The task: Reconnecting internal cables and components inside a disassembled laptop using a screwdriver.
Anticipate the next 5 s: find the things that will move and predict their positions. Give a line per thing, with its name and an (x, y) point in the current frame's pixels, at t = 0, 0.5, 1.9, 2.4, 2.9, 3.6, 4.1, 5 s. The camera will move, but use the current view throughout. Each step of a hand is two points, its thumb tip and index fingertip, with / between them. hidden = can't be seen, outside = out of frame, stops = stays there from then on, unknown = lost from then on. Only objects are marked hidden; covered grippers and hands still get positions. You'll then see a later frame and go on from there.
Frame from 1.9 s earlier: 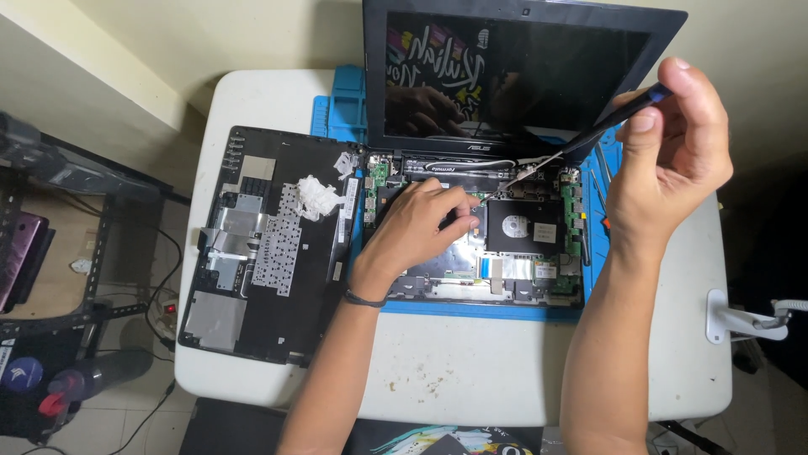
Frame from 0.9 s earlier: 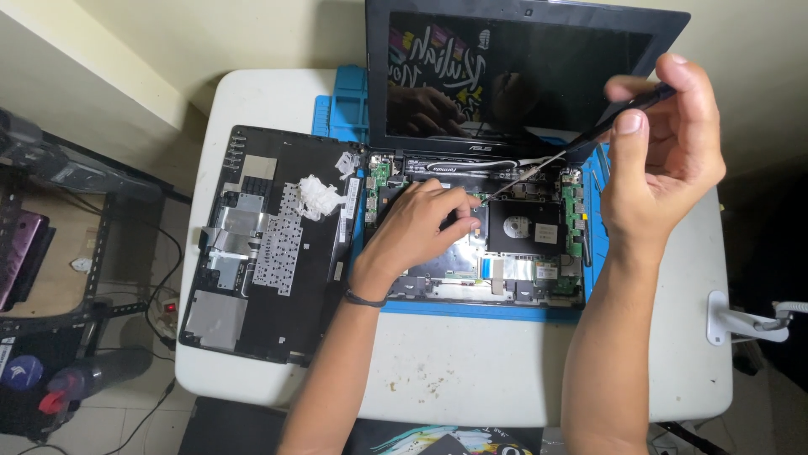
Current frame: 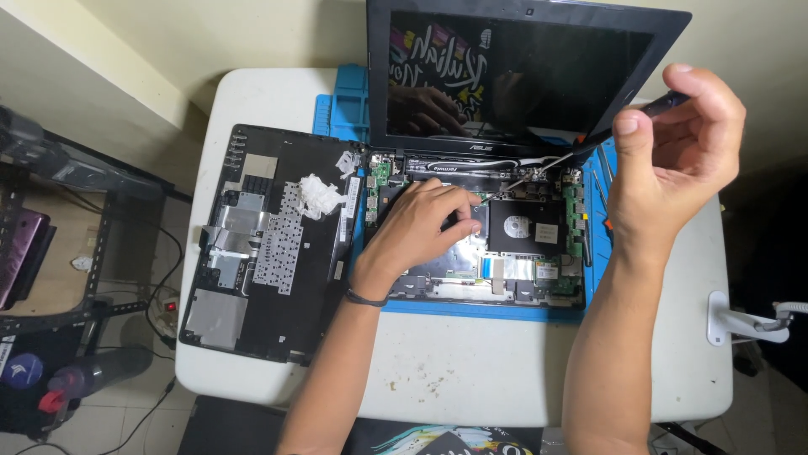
black precision screwdriver with blue cap: (588, 145) (588, 146) (580, 145) (613, 129) (516, 142) (507, 143) (507, 143) (613, 130)
left hand: (475, 226)/(458, 227) (476, 226)/(459, 226) (476, 228)/(458, 227) (480, 227)/(463, 225) (500, 247)/(482, 246) (501, 248)/(482, 243) (503, 248)/(485, 243) (421, 155)/(425, 162)
right hand: (630, 108)/(672, 79) (625, 106)/(667, 81) (617, 116)/(651, 78) (678, 101)/(736, 83) (559, 126)/(596, 106) (544, 128)/(574, 108) (546, 129)/(577, 110) (707, 119)/(768, 94)

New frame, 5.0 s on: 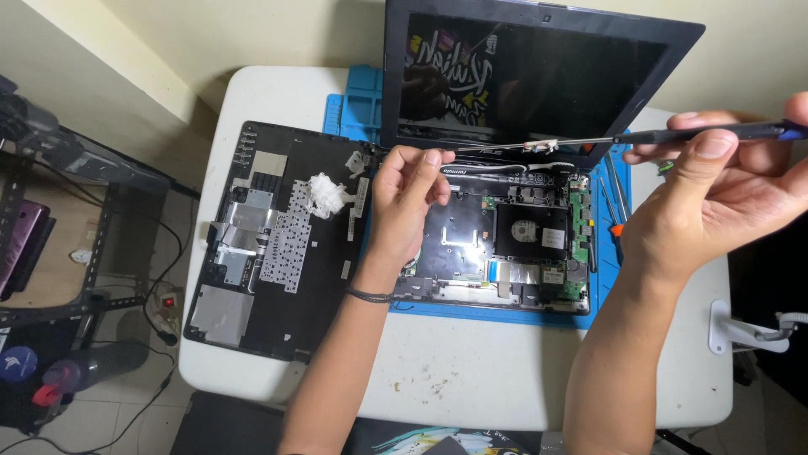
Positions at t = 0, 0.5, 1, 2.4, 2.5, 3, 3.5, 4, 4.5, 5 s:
black precision screwdriver with blue cap: (627, 138) (629, 141) (638, 143) (517, 159) (516, 159) (505, 161) (490, 166) (479, 147) (468, 153) (487, 139)
left hand: (433, 157)/(437, 164) (435, 160)/(432, 169) (446, 166)/(444, 175) (407, 147)/(405, 162) (408, 147)/(405, 162) (408, 146)/(405, 163) (410, 147)/(409, 160) stops
right hand: (723, 129)/(784, 107) (730, 131)/(786, 104) (743, 122)/(709, 141) (548, 143)/(573, 125) (547, 142)/(572, 125) (547, 149)/(564, 135) (530, 156)/(539, 136) (490, 124)/(513, 96) (486, 120)/(477, 79) (533, 99)/(543, 49)

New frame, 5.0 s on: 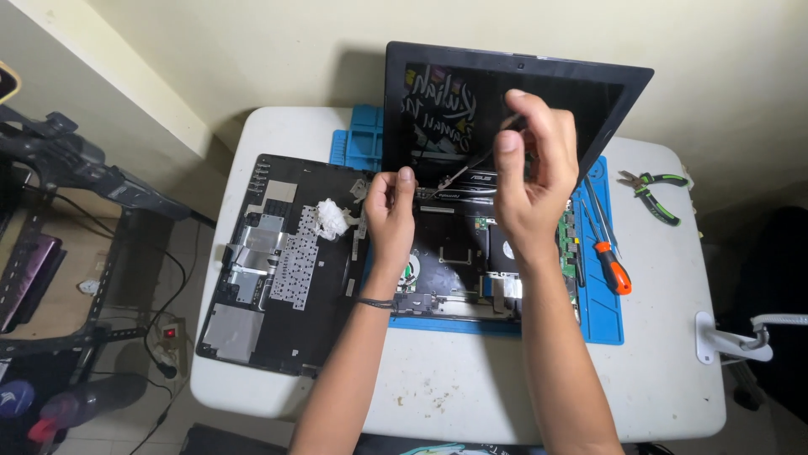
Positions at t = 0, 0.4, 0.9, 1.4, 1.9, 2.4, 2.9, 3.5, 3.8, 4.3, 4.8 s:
black precision screwdriver with blue cap: (475, 162) (483, 163) (486, 166) (488, 161) (489, 170) (483, 166) (486, 173) (490, 168) (509, 169) (572, 156) (568, 156)
left hand: (408, 169)/(412, 186) (406, 167)/(412, 183) (409, 166)/(415, 182) (410, 167)/(415, 183) (411, 167)/(418, 180) (410, 168)/(417, 179) (413, 167)/(419, 180) (411, 170)/(417, 170) (402, 174)/(410, 171) stops
right hand: (511, 129)/(516, 90) (534, 135)/(536, 98) (515, 145)/(530, 113) (530, 135)/(539, 92) (513, 142)/(533, 120) (523, 141)/(527, 101) (516, 147)/(526, 120) (520, 146)/(535, 112) (552, 139)/(566, 122) (658, 136)/(686, 133) (653, 137)/(679, 133)

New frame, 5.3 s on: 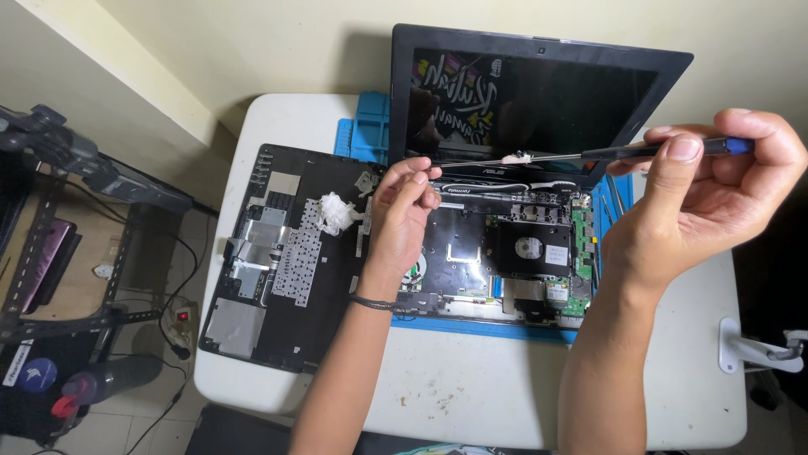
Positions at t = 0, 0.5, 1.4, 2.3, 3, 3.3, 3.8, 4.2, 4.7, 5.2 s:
black precision screwdriver with blue cap: (592, 155) (589, 160) (483, 164) (457, 189) (456, 189) (454, 192) (454, 191) (494, 179) (620, 172) (620, 175)
left hand: (424, 178)/(427, 164) (431, 180)/(428, 168) (488, 252)/(492, 250) (486, 247)/(493, 250) (486, 248)/(491, 250) (486, 247)/(491, 251) (485, 247)/(490, 249) (489, 244)/(500, 241) (466, 226)/(478, 222) (469, 217)/(458, 210)
right hand: (690, 136)/(723, 129) (682, 138)/(715, 134) (525, 147)/(540, 138) (494, 170)/(504, 161) (492, 171)/(500, 168) (490, 176)/(496, 172) (492, 174)/(495, 173) (549, 162)/(567, 155) (733, 156)/(753, 139) (725, 152)/(747, 139)

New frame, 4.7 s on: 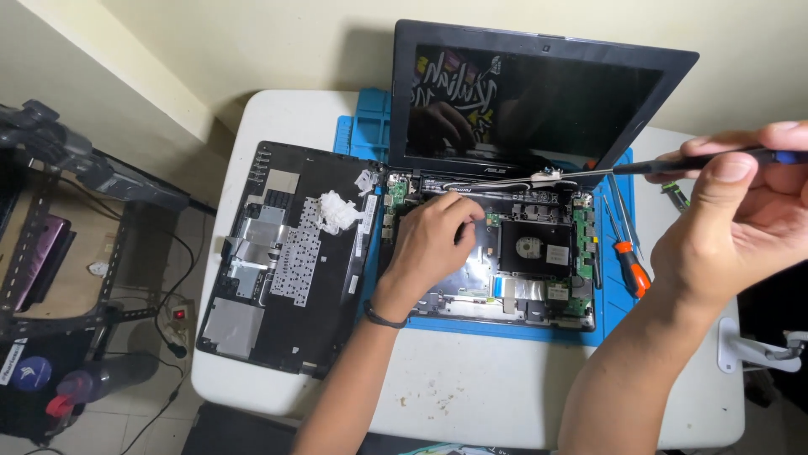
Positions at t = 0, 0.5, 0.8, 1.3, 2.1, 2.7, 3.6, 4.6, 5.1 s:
black precision screwdriver with blue cap: (624, 169) (623, 173) (624, 173) (628, 175) (631, 176) (620, 182) (457, 189) (444, 179) (454, 170)
left hand: (466, 223)/(479, 220) (469, 215)/(458, 208) (457, 197)/(466, 196) (462, 200)/(467, 201) (462, 197)/(468, 200) (461, 194)/(469, 196) (482, 242)/(486, 247) stops
right hand: (739, 153)/(759, 136) (730, 149)/(752, 137) (730, 149)/(749, 138) (739, 154)/(762, 139) (748, 159)/(771, 141) (734, 170)/(754, 152) (502, 172)/(507, 168) (462, 157)/(477, 140) (497, 142)/(507, 100)

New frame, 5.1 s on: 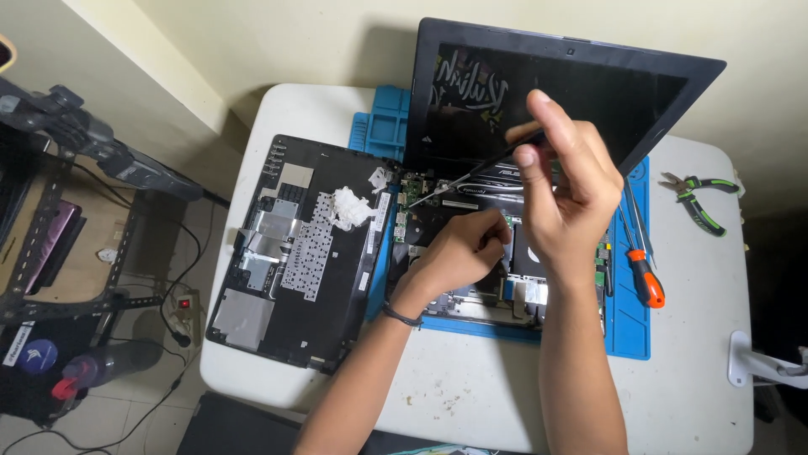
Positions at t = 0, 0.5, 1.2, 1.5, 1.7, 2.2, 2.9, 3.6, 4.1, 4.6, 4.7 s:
black precision screwdriver with blue cap: (477, 169) (479, 168) (485, 177) (475, 175) (474, 179) (472, 172) (461, 175) (457, 179) (464, 179) (447, 185) (452, 183)
left hand: (495, 243)/(501, 247) (492, 241)/(503, 247) (496, 239)/(505, 244) (494, 238)/(503, 243) (494, 239)/(502, 246) (493, 239)/(499, 246) (503, 219)/(493, 246) (499, 231)/(499, 245) (501, 232)/(497, 246) (494, 237)/(488, 252) (494, 238)/(488, 252)
right hand: (523, 142)/(536, 100) (542, 146)/(539, 96) (531, 139)/(543, 124) (517, 154)/(525, 112) (504, 148)/(518, 119) (523, 148)/(521, 102) (493, 155)/(486, 117) (486, 156)/(477, 122) (517, 149)/(506, 121) (448, 161)/(459, 144) (458, 156)/(474, 141)

